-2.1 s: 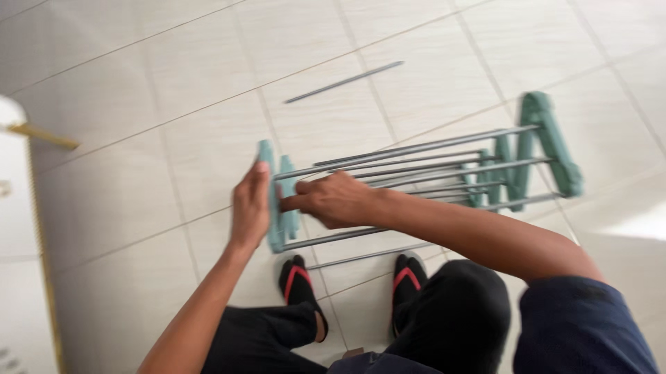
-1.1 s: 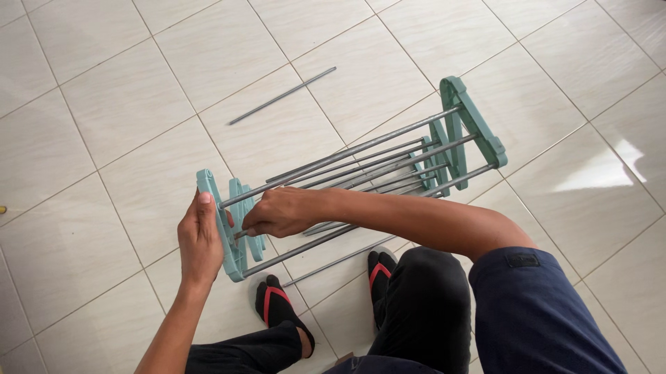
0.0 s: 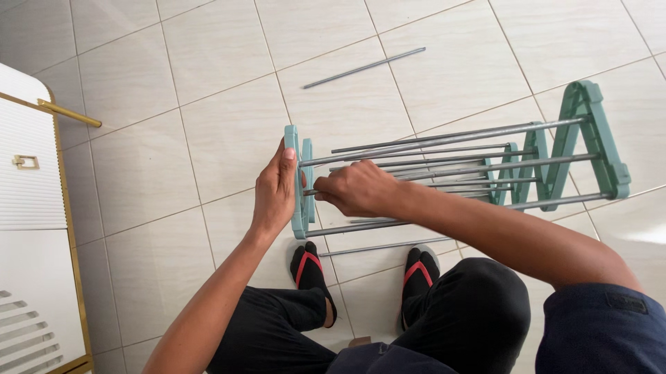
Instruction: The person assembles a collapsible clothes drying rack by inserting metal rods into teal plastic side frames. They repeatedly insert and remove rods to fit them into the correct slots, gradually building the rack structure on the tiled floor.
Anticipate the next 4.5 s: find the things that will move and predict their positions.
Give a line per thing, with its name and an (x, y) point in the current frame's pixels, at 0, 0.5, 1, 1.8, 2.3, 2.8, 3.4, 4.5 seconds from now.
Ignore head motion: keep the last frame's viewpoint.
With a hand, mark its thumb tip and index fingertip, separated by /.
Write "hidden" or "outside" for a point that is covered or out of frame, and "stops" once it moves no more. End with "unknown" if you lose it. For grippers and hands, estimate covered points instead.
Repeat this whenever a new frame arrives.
left hand: (292, 149)/(293, 132) (291, 149)/(293, 129) (292, 148)/(294, 128) (282, 148)/(304, 157) (284, 145)/(306, 165) (286, 143)/(307, 163) (281, 145)/(304, 164) (285, 141)/(300, 128)
right hand: (319, 199)/(327, 192) (323, 202)/(326, 196) (321, 204)/(334, 202) (317, 201)/(329, 197) (315, 201)/(326, 197) (318, 199)/(324, 195) (318, 199)/(328, 195) (340, 228)/(312, 218)

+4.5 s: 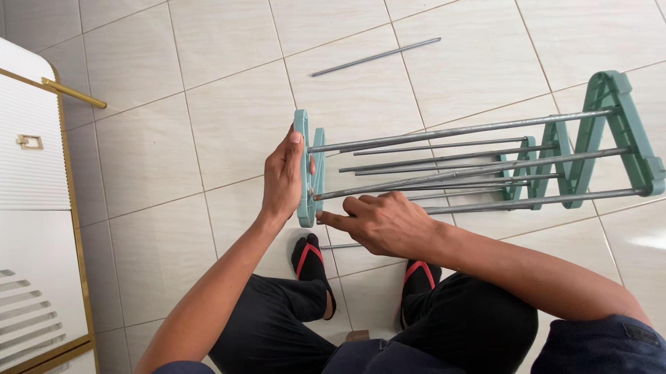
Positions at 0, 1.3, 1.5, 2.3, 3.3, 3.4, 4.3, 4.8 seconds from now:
left hand: (294, 134)/(309, 122) (291, 132)/(311, 156) (291, 132)/(311, 157) (291, 131)/(309, 156) (290, 131)/(308, 156) (290, 131)/(308, 156) (292, 132)/(310, 159) (295, 132)/(312, 160)
right hand: (347, 225)/(318, 214) (344, 226)/(320, 214) (347, 223)/(319, 213) (351, 218)/(317, 212) (353, 217)/(322, 211) (352, 218)/(321, 211) (325, 201)/(318, 189) (330, 194)/(321, 188)

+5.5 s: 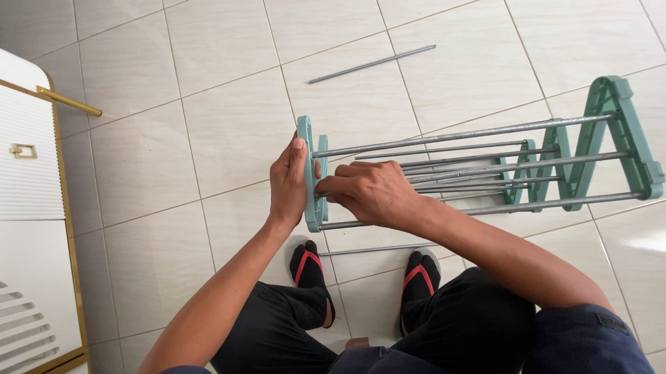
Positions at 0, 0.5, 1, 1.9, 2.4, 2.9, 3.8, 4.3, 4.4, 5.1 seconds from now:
teal drying rack with metal rods: (472, 167) (473, 166) (472, 168) (442, 167) (432, 167) (445, 168) (472, 186) (461, 207) (459, 203) (447, 167)
gray metal rod: (371, 64) (371, 64) (371, 64) (371, 64) (371, 64) (371, 64) (371, 64) (364, 73) (358, 74) outside
left hand: (297, 135)/(314, 163) (296, 137)/(315, 164) (295, 135)/(314, 162) (302, 133)/(315, 141) (291, 126)/(304, 150) (297, 126)/(310, 147) (297, 97)/(293, 96) (315, 102)/(314, 99) (311, 107)/(309, 107) (253, 79)/(257, 76)
right hand: (328, 197)/(323, 194) (328, 193)/(322, 188) (323, 192)/(327, 189) (367, 193)/(368, 168) (640, 111)/(606, 101) (619, 114)/(600, 103) (614, 159)/(620, 127) (620, 183)/(630, 158) (620, 175)/(632, 149) (605, 134)/(640, 103)

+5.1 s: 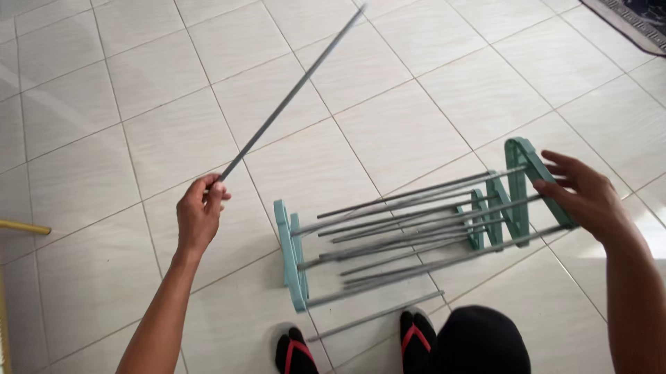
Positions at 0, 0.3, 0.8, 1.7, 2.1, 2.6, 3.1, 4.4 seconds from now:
teal drying rack with metal rods: (416, 234) (425, 251) (425, 251) (424, 235) (419, 240) (388, 226) stops
gray metal rod: (291, 96) (386, 120) (444, 151) (408, 172) (402, 185) (392, 183) (381, 181) (380, 180)
left hand: (219, 184)/(222, 180) (255, 209)/(255, 196) (277, 228)/(239, 197) (286, 243)/(276, 213) (293, 246)/(270, 218) (345, 200)/(340, 182) (338, 197)/(339, 181) (347, 195)/(344, 188)
right hand: (535, 185)/(550, 155) (536, 168)/(565, 129) (405, 170)/(380, 164) (377, 185)/(367, 181) (378, 197)/(363, 176) (508, 178)/(492, 136) (523, 170)/(515, 128) (514, 170)/(506, 128)

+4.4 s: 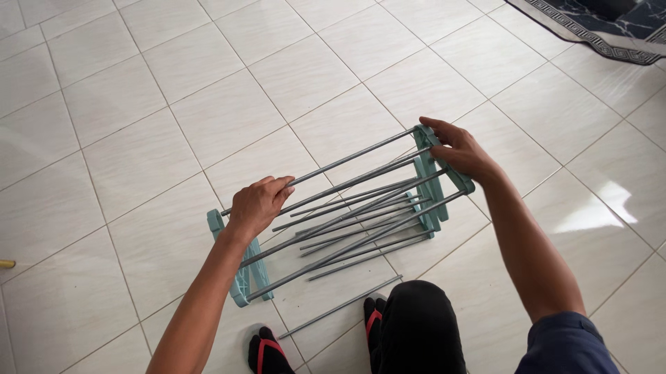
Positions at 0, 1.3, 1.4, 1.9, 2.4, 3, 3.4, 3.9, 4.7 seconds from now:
teal drying rack with metal rods: (343, 218) (367, 211) (367, 212) (370, 209) (371, 211) (369, 211) (367, 213) (368, 213) (362, 217)
gray metal rod: (319, 170) (340, 160) (341, 159) (344, 159) (346, 159) (343, 160) stops
left hand: (293, 186)/(292, 182) (221, 204)/(233, 199) stops
right hand: (432, 150)/(424, 117) (302, 180)/(293, 178) (302, 180)/(293, 178) (304, 178)/(294, 178) (306, 179)/(295, 178) (302, 178)/(291, 178) (302, 179)/(292, 178) (303, 180)/(293, 179) (308, 183)/(294, 174)

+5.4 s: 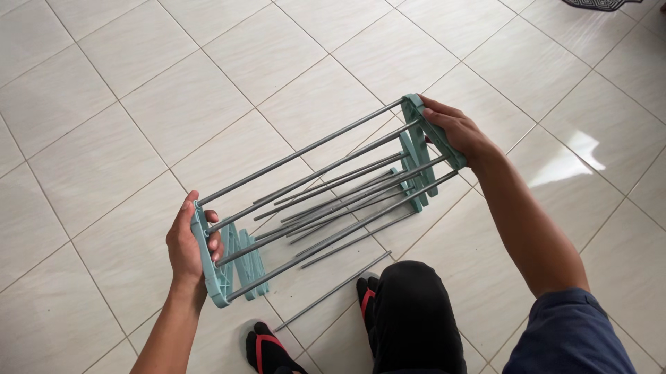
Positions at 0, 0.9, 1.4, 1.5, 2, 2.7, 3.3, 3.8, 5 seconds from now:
left hand: (185, 204)/(198, 192) (185, 202)/(192, 191) (300, 229)/(292, 205) (311, 232)/(311, 207) (301, 224)/(306, 209) stops
right hand: (427, 111)/(418, 99) (420, 121)/(413, 103) (440, 156)/(440, 112) (447, 152)/(441, 115) (449, 148)/(440, 120) (446, 149)/(441, 122) (446, 145)/(442, 121) (446, 142)/(441, 121) (444, 147)/(438, 122)

